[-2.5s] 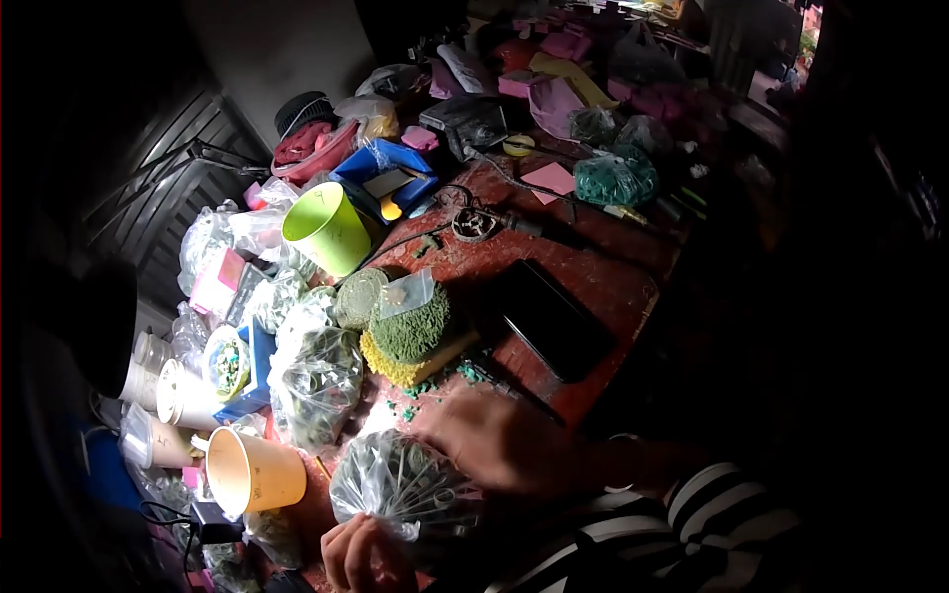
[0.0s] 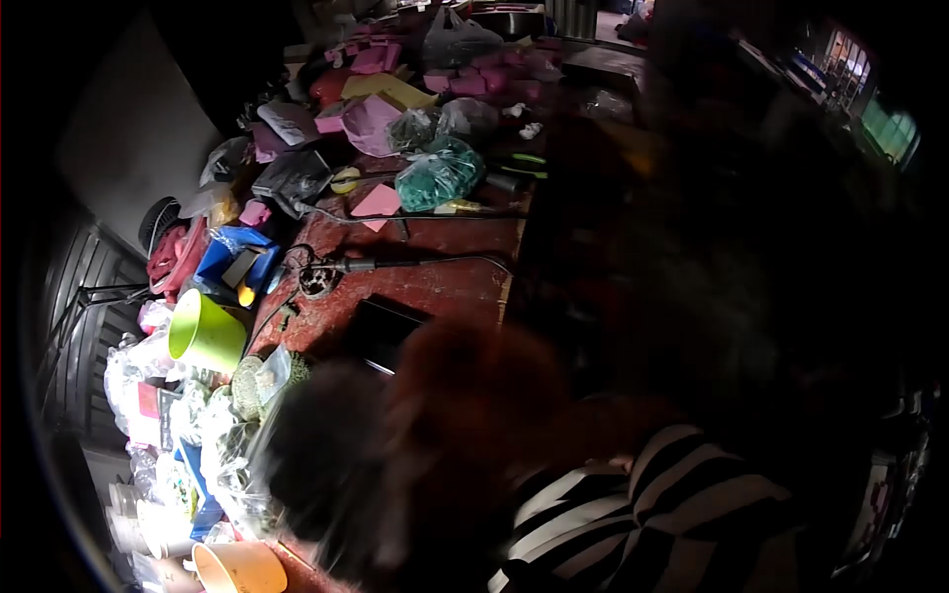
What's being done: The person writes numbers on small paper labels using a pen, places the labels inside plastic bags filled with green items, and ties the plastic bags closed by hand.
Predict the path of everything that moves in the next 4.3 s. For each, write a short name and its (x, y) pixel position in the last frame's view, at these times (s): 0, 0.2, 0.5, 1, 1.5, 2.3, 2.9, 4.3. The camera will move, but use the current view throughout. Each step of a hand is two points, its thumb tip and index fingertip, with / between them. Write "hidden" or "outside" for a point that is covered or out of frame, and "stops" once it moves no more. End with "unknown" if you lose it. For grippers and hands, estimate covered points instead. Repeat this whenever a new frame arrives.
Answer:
knotted clear plastic bag of dark green pieces: hidden (571, 284) (554, 322) (555, 348) hidden hidden hidden hidden
clear plastic bag of green pieces: (242, 477) (242, 477) (242, 477) (242, 477) (256, 472) (312, 530) (318, 552) (327, 520)

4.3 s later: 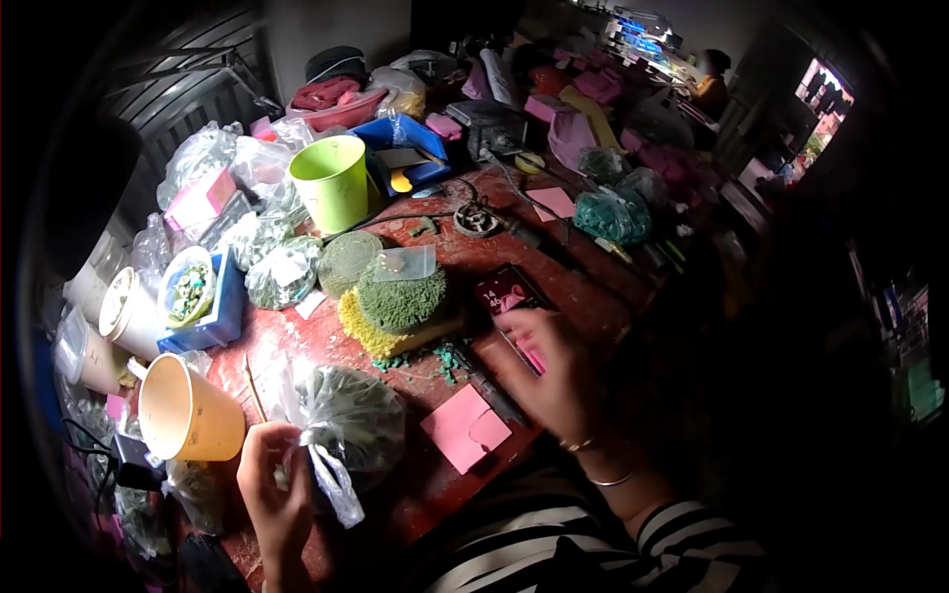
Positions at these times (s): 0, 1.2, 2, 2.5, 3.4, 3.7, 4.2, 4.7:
clear plastic bag of green pieces: (344, 425) (344, 448) (356, 439) stops
black pen: (489, 382) (489, 382) (489, 382) (489, 382) (508, 345) (587, 329) (530, 285) (569, 324)
left hand: (297, 450)/(294, 435) (321, 474)/(303, 477) (459, 495)/(463, 483) (464, 461)/(467, 439) (468, 489)/(470, 447) (462, 495)/(469, 458) (466, 484)/(470, 451) (466, 479)/(474, 452)
right hand: (485, 359)/(500, 319) (405, 376)/(419, 368) (483, 452)/(466, 402) (525, 370)/(507, 359) (508, 366)/(502, 361) (564, 333)/(553, 321) (519, 294)/(511, 283) (555, 331)/(546, 321)

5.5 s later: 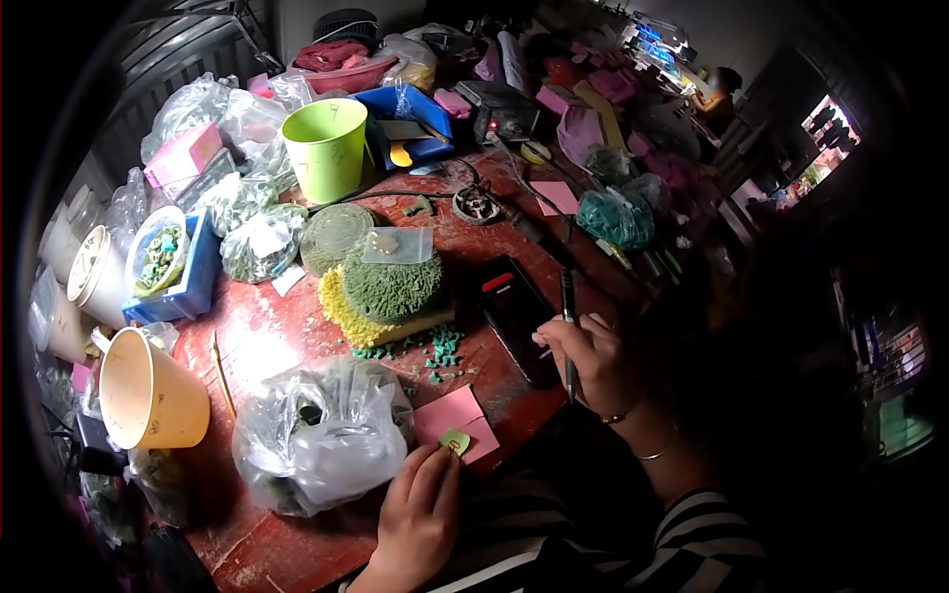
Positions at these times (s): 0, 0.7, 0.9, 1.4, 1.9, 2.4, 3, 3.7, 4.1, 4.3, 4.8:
black pen: (569, 332) (587, 316) (570, 334) (575, 326) (548, 329) (592, 349) (569, 336) (542, 432) (536, 412) (552, 384) (514, 428)
right hand: (548, 338)/(544, 329) (564, 310)/(563, 308) (552, 335)/(550, 327) (547, 326)/(544, 317) (530, 335)/(523, 326) (568, 323)/(568, 319) (545, 341)/(546, 333) (511, 431)/(501, 417) (496, 416)/(488, 404) (512, 399)/(515, 410) (540, 404)/(510, 432)

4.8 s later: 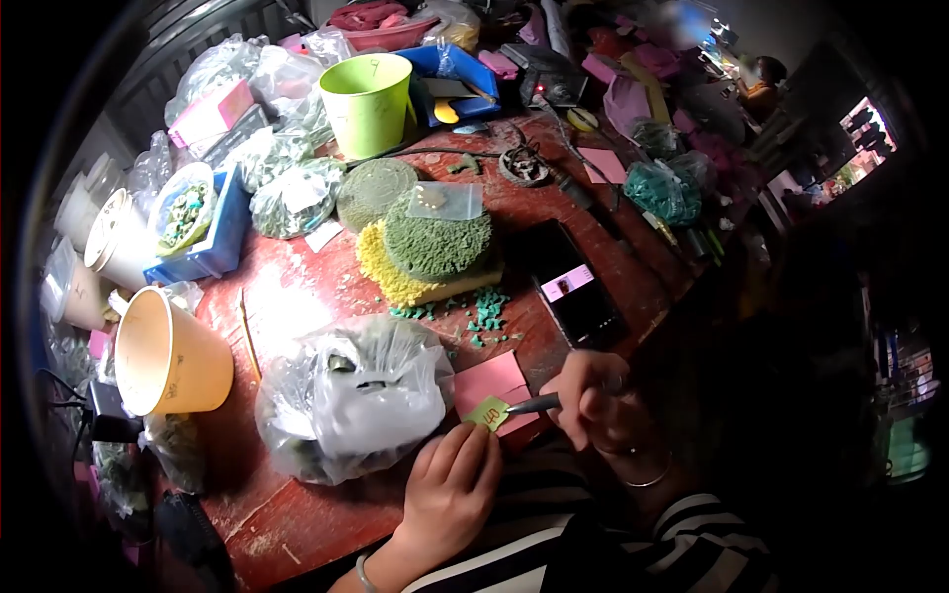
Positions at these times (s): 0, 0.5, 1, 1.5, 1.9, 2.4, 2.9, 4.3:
black pen: (564, 400) (556, 405) (543, 412) (546, 411) (562, 403) (560, 402) (555, 408) (560, 415)
right hand: (595, 376)/(558, 404) (497, 414)/(506, 400) (488, 422)/(500, 405) (492, 425)/(505, 408) (499, 416)/(512, 402) (502, 413)/(514, 401) (495, 418)/(509, 402) (505, 409)/(519, 399)

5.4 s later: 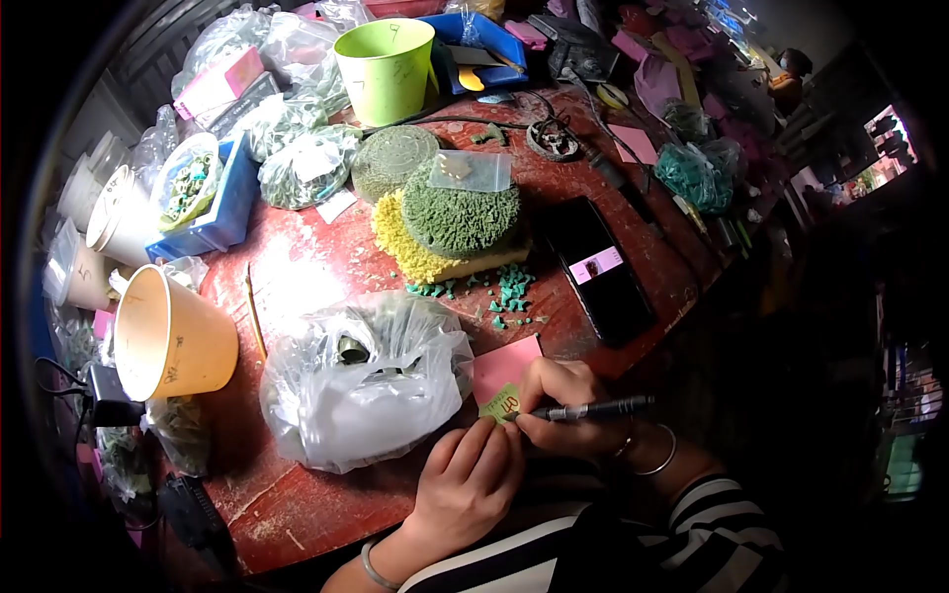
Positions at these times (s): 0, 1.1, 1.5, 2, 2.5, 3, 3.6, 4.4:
clear plastic bag of green pieces: (366, 381) (366, 381) (366, 381) (366, 381) (366, 381) (366, 381) (357, 393) (331, 428)
small green paper label: (501, 405) (504, 406) (504, 408) (506, 407) (508, 407) (508, 409) (528, 407) (370, 526)
black pen: (584, 411) (588, 392) (546, 354) stops
left hand: (504, 465)/(512, 431) (503, 466)/(515, 428) (503, 456)/(517, 431) (505, 453)/(515, 428) (498, 459)/(515, 434) (381, 455)/(348, 436) (245, 459)/(247, 448) (293, 568)/(256, 529)
right hand: (520, 419)/(533, 405) (545, 372)/(543, 357) (650, 294)/(647, 275) (646, 329)/(648, 319) (529, 412)/(532, 393) (526, 409)/(528, 385) (538, 393)/(536, 367) (388, 491)/(349, 492)

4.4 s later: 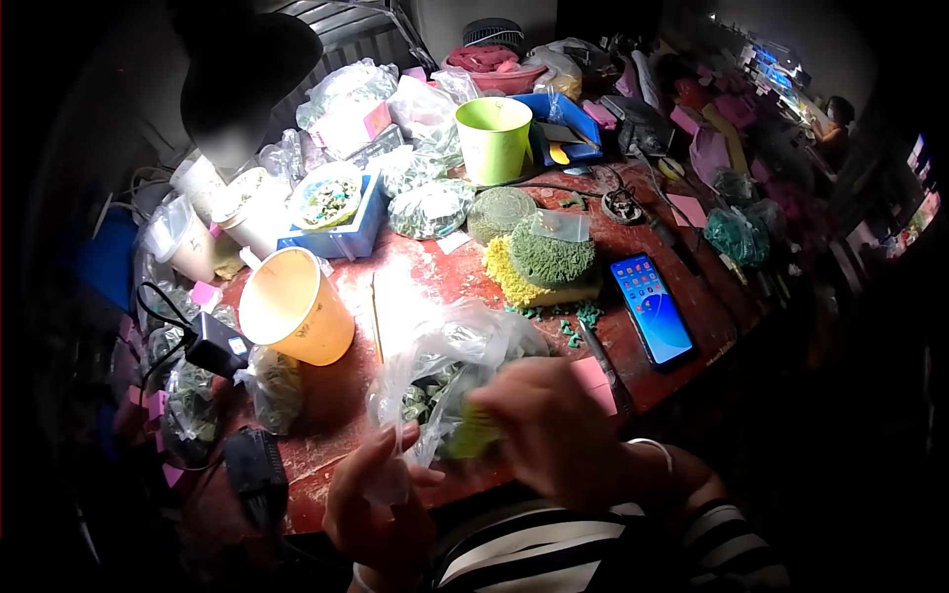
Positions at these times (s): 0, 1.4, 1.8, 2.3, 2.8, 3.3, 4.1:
clear plastic bag of green pieces: (448, 378) (455, 386) (450, 402) (475, 430) (468, 407) (467, 388) (469, 384)
left hand: (392, 467)/(374, 428) (498, 471)/(435, 368) (443, 412)/(485, 415) (485, 445)/(490, 419) (394, 423)/(378, 436) (448, 405)/(458, 379) (444, 431)/(442, 425)
right hand: (489, 416)/(474, 389) (473, 466)/(459, 451) (485, 427)/(476, 396) (480, 422)/(449, 379) (537, 347)/(529, 330) (501, 407)/(497, 388) (494, 446)/(494, 428)

